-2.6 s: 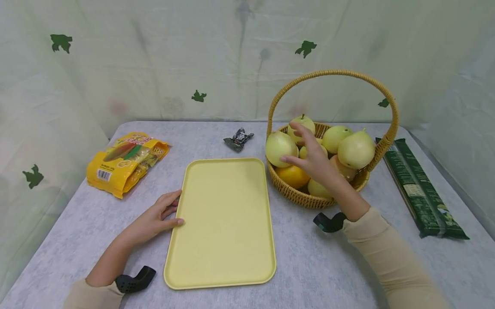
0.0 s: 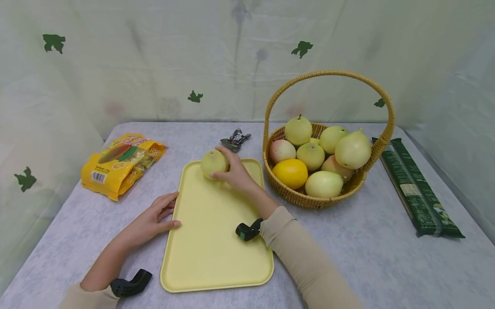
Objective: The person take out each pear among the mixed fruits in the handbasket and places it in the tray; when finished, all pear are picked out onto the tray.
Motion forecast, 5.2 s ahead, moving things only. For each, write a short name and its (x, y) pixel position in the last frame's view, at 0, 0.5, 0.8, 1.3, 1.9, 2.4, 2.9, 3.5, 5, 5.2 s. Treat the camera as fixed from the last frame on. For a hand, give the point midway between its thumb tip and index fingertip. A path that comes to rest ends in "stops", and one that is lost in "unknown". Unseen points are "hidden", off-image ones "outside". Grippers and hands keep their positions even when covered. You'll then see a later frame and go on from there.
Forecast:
pale green pear: (353, 150) (353, 150) (353, 150) (353, 150) (351, 150) (351, 149) (344, 152) (342, 154) (236, 162) (236, 165)
right hand: (206, 161) (208, 157) (226, 159) (305, 142) (334, 142) (336, 144) (332, 148) (329, 148) (227, 160) (229, 162)

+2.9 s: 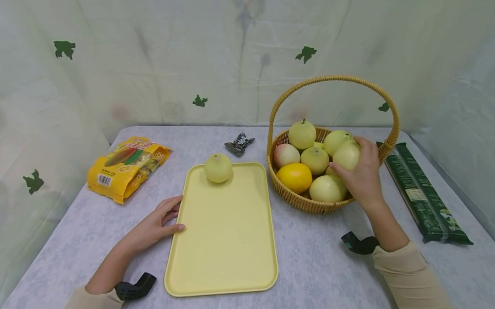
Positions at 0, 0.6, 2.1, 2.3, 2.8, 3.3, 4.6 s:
pale green pear: (348, 156) (346, 158) (240, 166) (240, 168) stops
right hand: (336, 151) (334, 152) (231, 163) (233, 166) (235, 165) (239, 156) (330, 135)

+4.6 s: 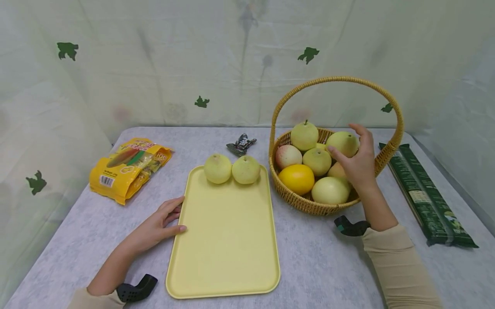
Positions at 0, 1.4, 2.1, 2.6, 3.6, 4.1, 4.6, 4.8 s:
pale green pear: (343, 145) (342, 145) (338, 139) (261, 154) (220, 196) stops
right hand: (333, 136) (333, 136) (331, 132) (254, 150) (209, 190) (238, 168) (291, 118) (297, 112)

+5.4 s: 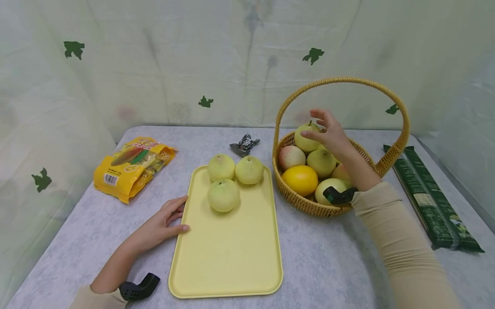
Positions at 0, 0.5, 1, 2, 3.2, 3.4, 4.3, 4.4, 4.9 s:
pale green pear with stem: (308, 137) (308, 137) (308, 138) (311, 136) (254, 195) stops
right hand: (299, 121) (297, 124) (296, 129) (300, 126) (243, 190) (245, 190) (314, 151) stops

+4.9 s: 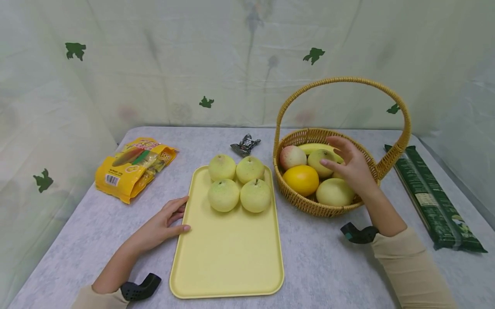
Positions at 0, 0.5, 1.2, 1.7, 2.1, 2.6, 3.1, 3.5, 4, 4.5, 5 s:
pale green pear: (323, 162) (323, 162) (322, 163) (321, 163) (322, 158) (326, 148) (279, 189) (249, 225) (239, 235) (228, 237) (227, 236)
right hand: (317, 149) (314, 151) (312, 156) (310, 158) (312, 152) (319, 142) (272, 186) (237, 221) (226, 232) (214, 236) (222, 227)

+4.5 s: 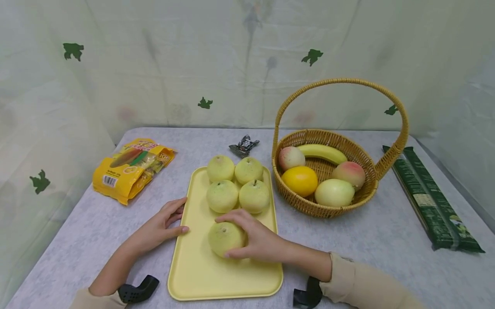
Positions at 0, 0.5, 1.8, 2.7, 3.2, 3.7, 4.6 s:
pale green pear: (334, 192) (334, 192) (334, 192) (335, 193) (333, 193) (335, 191) (274, 227)
right hand: (213, 237) (221, 228) (331, 182) (323, 188) (319, 190) (321, 188) (263, 227)

